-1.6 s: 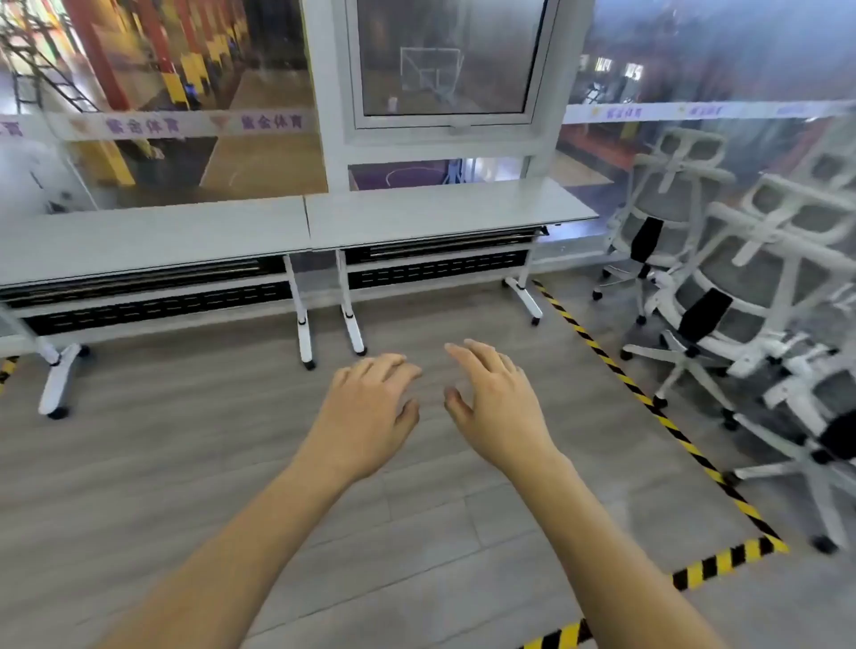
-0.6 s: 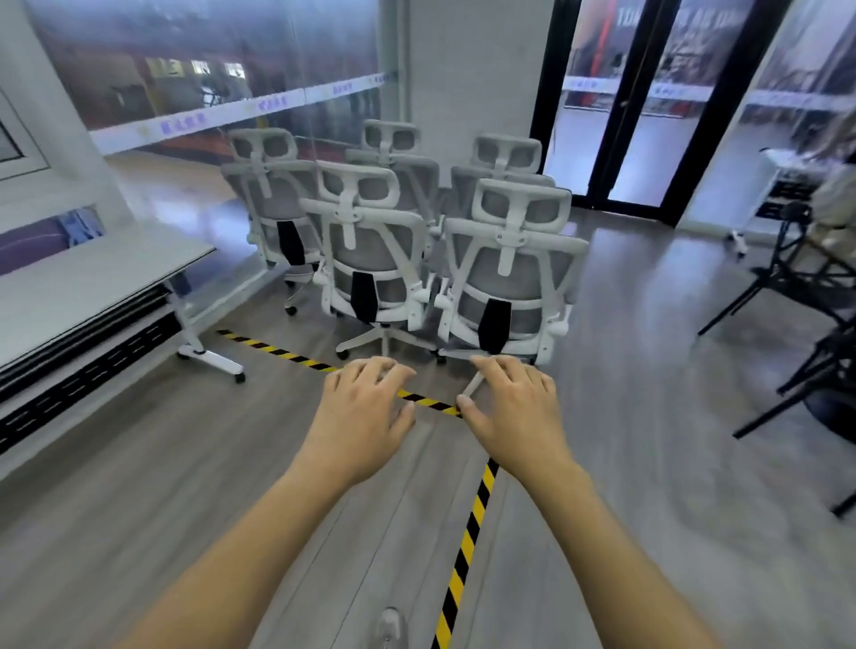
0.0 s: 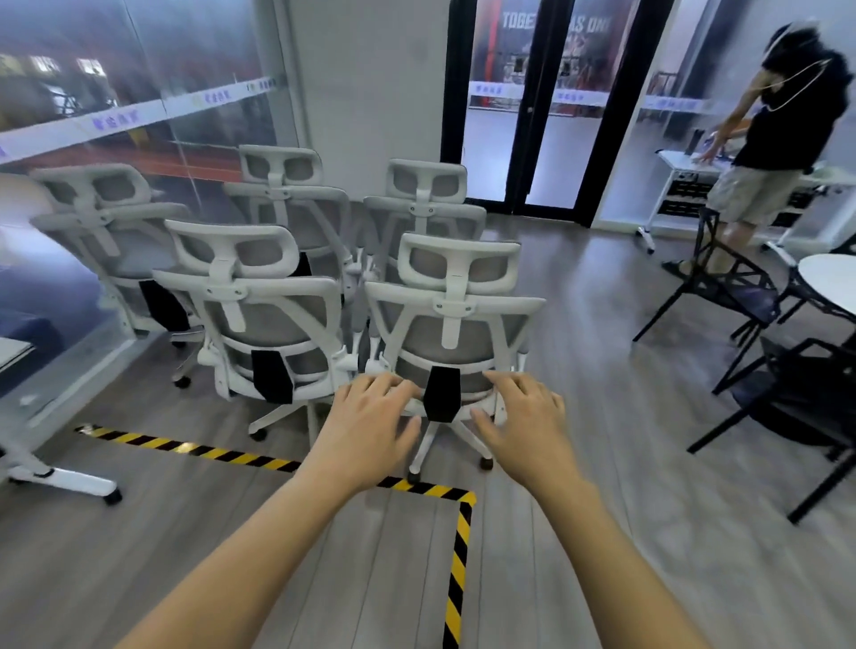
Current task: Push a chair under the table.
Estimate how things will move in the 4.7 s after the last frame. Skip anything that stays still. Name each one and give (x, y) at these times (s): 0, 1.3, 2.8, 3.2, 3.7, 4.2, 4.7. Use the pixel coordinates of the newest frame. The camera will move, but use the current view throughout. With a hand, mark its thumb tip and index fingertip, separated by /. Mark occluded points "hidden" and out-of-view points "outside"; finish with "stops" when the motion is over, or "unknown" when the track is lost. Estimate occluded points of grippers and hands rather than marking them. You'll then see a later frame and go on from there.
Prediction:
white office chair with grey mesh: (448, 351) (454, 326) outside outside hidden hidden hidden
left hand: (415, 416)/(416, 397) (434, 297)/(426, 294) outside unknown
right hand: (477, 405)/(487, 371) (492, 302)/(507, 303) outside outside unknown

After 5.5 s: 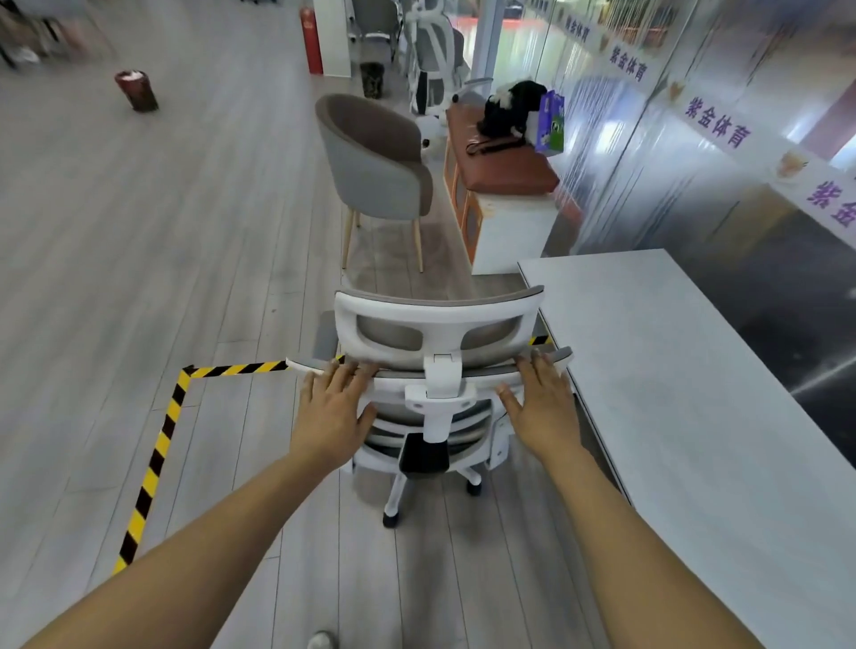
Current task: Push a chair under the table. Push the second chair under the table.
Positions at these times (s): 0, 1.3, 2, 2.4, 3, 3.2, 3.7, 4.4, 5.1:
white office chair with grey mesh: (431, 395) (429, 377) stops
left hand: (374, 403)/(372, 364) outside unknown
right hand: (504, 383)/(520, 355) outside unknown

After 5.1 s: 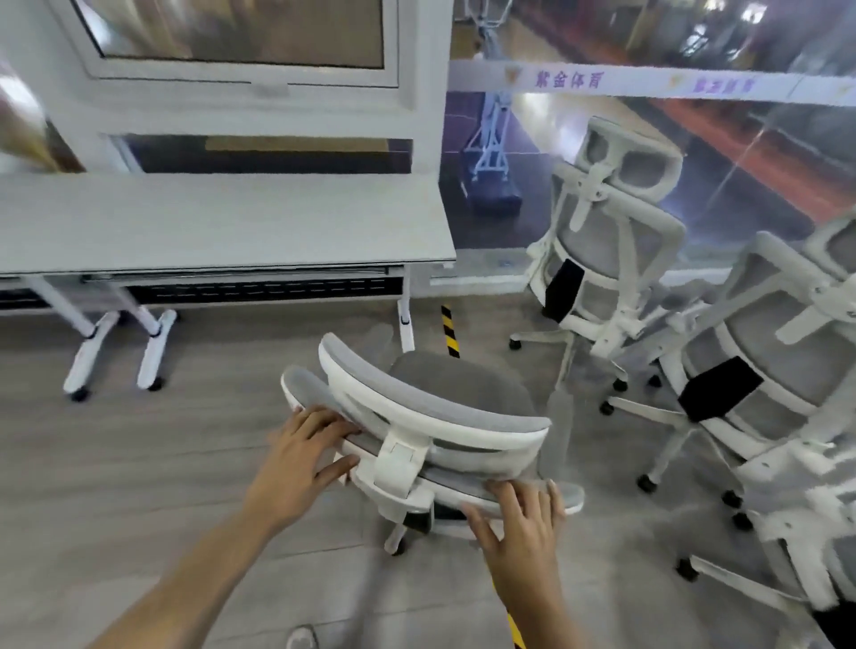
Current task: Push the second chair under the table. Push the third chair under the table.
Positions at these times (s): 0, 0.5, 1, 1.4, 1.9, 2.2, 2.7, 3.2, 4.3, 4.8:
white office chair with grey mesh: (428, 448) (192, 469) outside outside outside outside outside outside outside hidden
left hand: (357, 454)/(359, 432) (40, 526)/(26, 503) outside outside outside outside outside outside outside outside/(35, 265)
right hand: (471, 502)/(489, 494) (209, 482)/(228, 456) outside outside outside outside outside outside outside (54, 303)/(98, 282)

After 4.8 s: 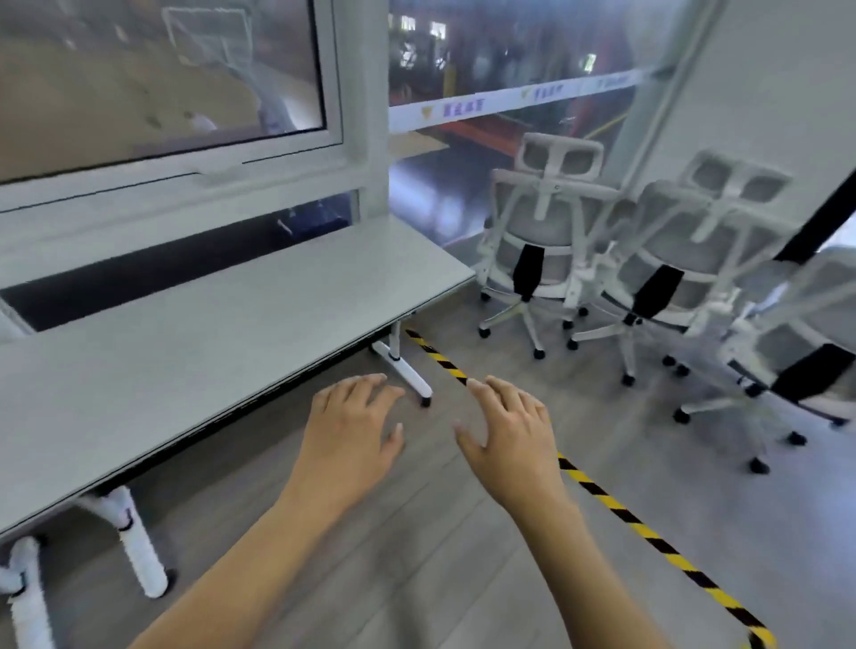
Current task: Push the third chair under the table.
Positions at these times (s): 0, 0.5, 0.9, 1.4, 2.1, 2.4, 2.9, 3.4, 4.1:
white office chair with grey mesh: (796, 355) (796, 355) (796, 355) (796, 355) outside outside outside outside (809, 467)
left hand: (395, 433)/(396, 403) (598, 327)/(598, 308) (720, 283)/(726, 268) (850, 262)/(843, 256) outside outside outside outside outside
right hand: (459, 422)/(474, 384) (651, 338)/(669, 318) (768, 310)/(793, 298) outside outside outside outside outside outside

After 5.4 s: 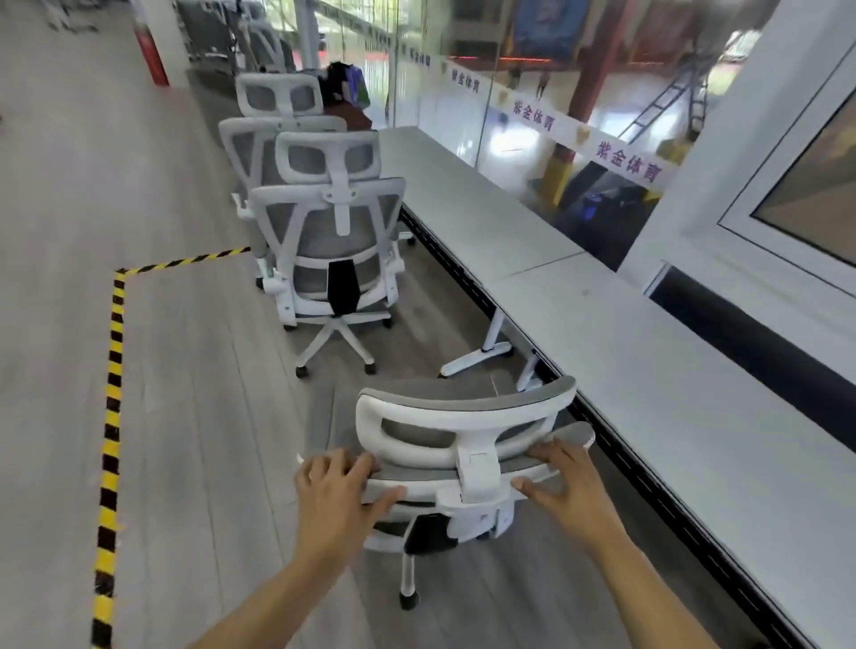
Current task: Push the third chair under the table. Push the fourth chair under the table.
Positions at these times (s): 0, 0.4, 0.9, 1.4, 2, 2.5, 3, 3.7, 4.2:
white office chair with grey mesh: (448, 475) (439, 344) (417, 280) (406, 278) (381, 356) stops
left hand: (399, 488)/(374, 478) (394, 366)/(373, 367) (375, 289)/(352, 292) (362, 289)/(351, 285) (425, 279)/(430, 267) (614, 424)/(626, 412) outside unknown
right hand: (518, 480)/(527, 453) (483, 341)/(486, 328) (444, 276)/(448, 268) (435, 273)/(440, 266) (474, 288)/(480, 275) (665, 474)/(716, 468) outside unknown

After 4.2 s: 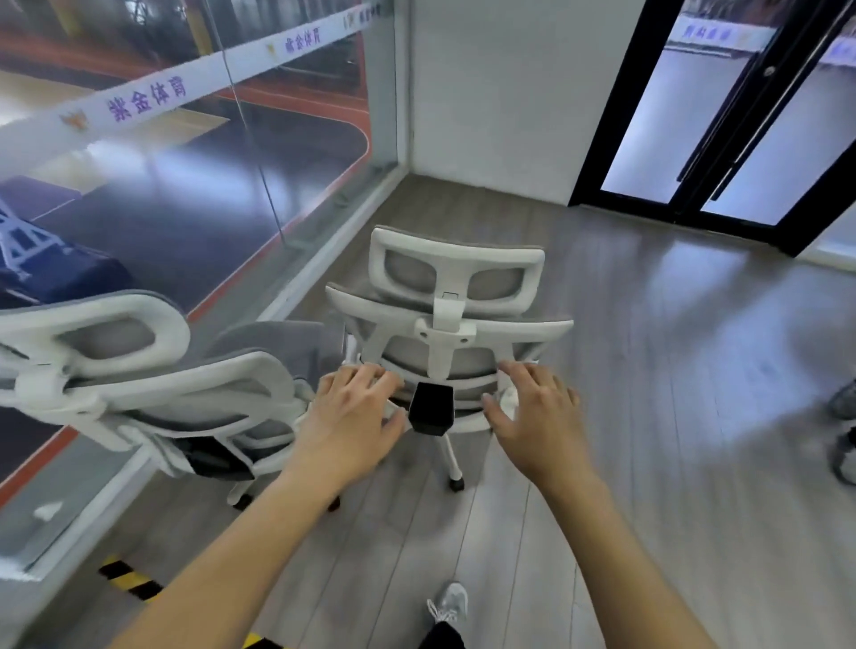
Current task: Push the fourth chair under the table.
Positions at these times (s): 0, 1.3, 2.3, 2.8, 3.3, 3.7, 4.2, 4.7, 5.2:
white office chair with grey mesh: (441, 351) (477, 366) (510, 647) outside outside hidden hidden hidden hidden
left hand: (398, 410)/(396, 389) (470, 352)/(442, 345) outside outside unknown
right hand: (490, 393)/(503, 360) (555, 341)/(571, 331) outside/(666, 610) outside outside unknown

